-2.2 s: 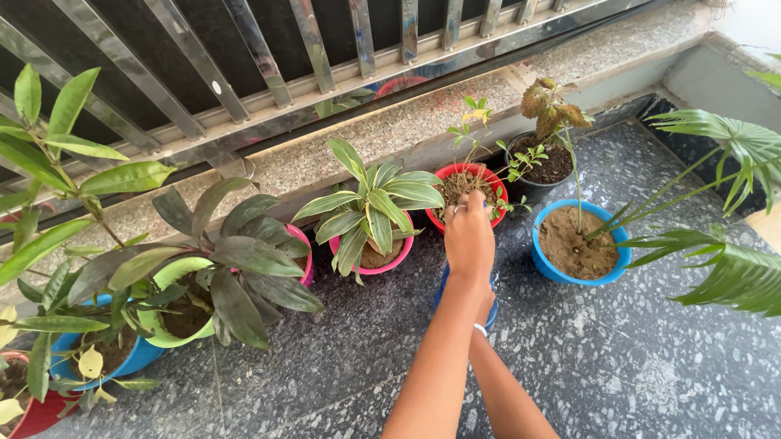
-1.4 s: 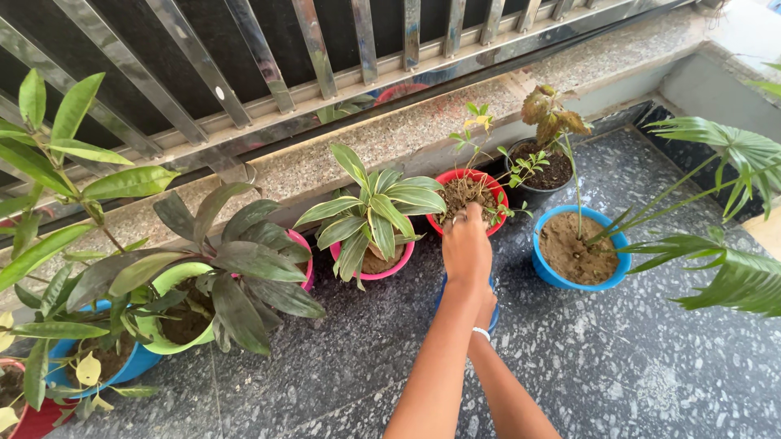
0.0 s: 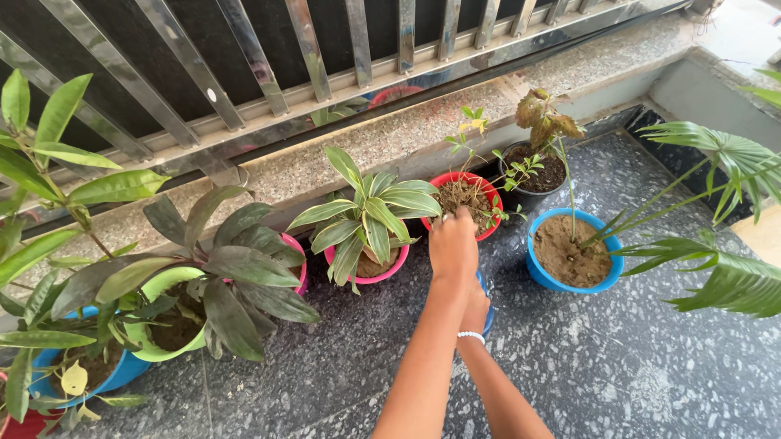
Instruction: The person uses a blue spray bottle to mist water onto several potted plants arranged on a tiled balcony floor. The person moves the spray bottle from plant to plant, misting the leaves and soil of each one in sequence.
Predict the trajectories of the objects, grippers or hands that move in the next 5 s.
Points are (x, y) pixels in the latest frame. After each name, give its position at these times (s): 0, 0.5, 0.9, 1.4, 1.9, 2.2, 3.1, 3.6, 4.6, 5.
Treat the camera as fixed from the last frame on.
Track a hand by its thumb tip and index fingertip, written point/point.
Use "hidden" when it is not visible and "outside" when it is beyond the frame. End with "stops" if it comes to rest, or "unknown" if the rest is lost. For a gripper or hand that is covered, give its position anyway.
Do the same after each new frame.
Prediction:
left hand: (471, 223)/(466, 224) (476, 214)/(465, 208) (472, 248)/(462, 244) (474, 208)/(461, 197) (473, 225)/(459, 219) (472, 249)/(460, 238) (484, 238)/(471, 230) (490, 232)/(479, 225) (481, 251)/(472, 243) (488, 216)/(472, 190)

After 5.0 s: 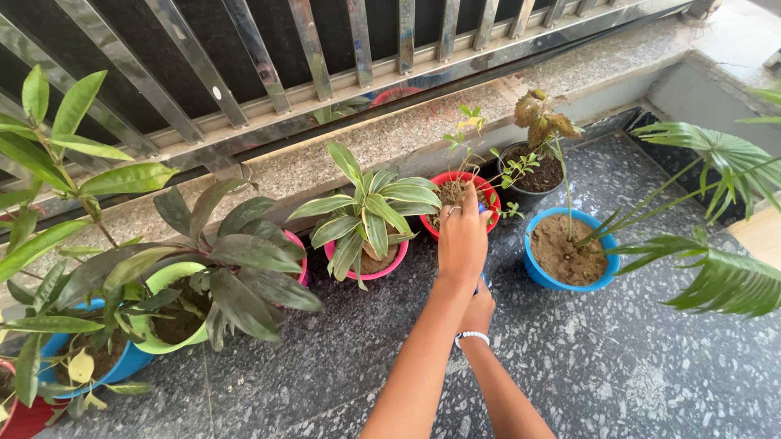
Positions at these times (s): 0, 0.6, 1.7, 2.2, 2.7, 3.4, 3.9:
blue pump spray bottle: (472, 290) (467, 286) (465, 287) (467, 288) (470, 286) (508, 300) (560, 321)
left hand: (487, 213)/(472, 187) (476, 243)/(466, 233) (473, 217)/(462, 205) (474, 247)/(466, 236) (485, 219)/(473, 205) (523, 256)/(520, 245) (611, 241)/(604, 212)
right hand: (452, 280)/(464, 275) (446, 280)/(459, 274) (441, 280)/(456, 279) (442, 282)/(458, 278) (447, 279)/(461, 276) (487, 288)/(498, 282) (531, 304)/(542, 305)

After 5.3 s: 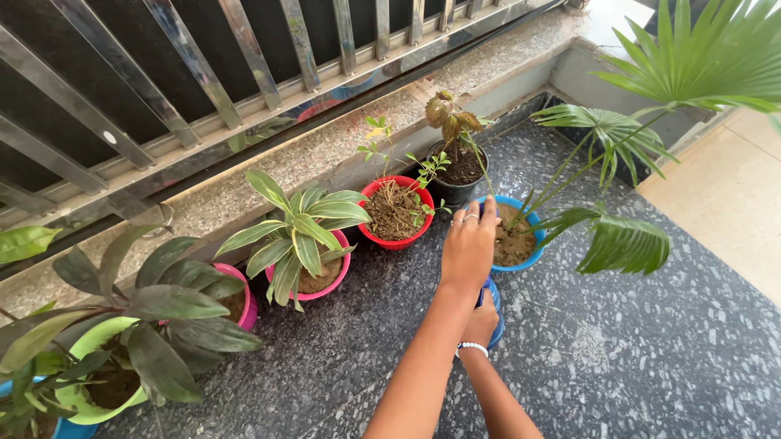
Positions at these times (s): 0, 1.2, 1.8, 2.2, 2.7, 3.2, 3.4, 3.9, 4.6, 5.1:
blue pump spray bottle: (483, 301) (479, 304) (482, 304) (482, 301) (482, 302) (482, 303) (477, 303) (445, 262) stops
left hand: (497, 221)/(486, 200) (485, 224)/(476, 203) (474, 267)/(472, 243) (475, 245)/(472, 224) (482, 224)/(473, 206) (477, 261)/(471, 245) (470, 254)/(468, 235) (466, 196)/(468, 173) (459, 226)/(458, 208) (458, 229)/(453, 212)
right hand: (458, 290)/(474, 288) (455, 292)/(465, 296) (460, 290)/(466, 286) (456, 285)/(466, 287) (453, 287)/(466, 291) (455, 289)/(463, 288) (451, 285)/(462, 285) (439, 261)/(447, 261) (438, 255)/(445, 252) (439, 252)/(447, 242)

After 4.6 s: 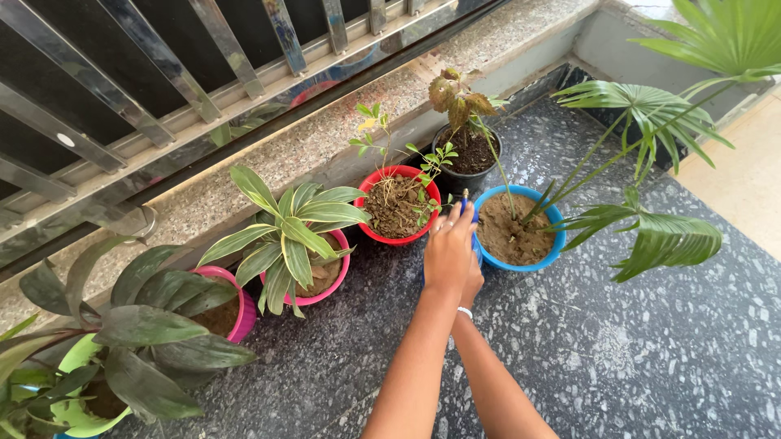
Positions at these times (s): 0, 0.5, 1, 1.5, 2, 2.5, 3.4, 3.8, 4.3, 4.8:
blue pump spray bottle: (455, 261) (455, 256) (457, 255) (455, 257) (455, 257) (456, 260) (457, 261) (434, 279) (404, 296) (410, 293)
left hand: (471, 225)/(470, 205) (470, 227)/(465, 209) (489, 205)/(473, 181) (492, 194)/(479, 178) (475, 228)/(463, 214) (499, 188)/(484, 171) (477, 234)/(466, 218) (441, 226)/(429, 216) (395, 206)/(385, 198) (411, 237)/(405, 231)
right hand: (448, 253)/(455, 250) (448, 251)/(457, 239) (452, 254)/(459, 248) (448, 256)/(459, 248) (449, 255)/(457, 245) (451, 258)/(462, 253) (440, 261)/(455, 253) (421, 269)/(431, 261) (397, 291)/(403, 286) (395, 285)/(403, 281)

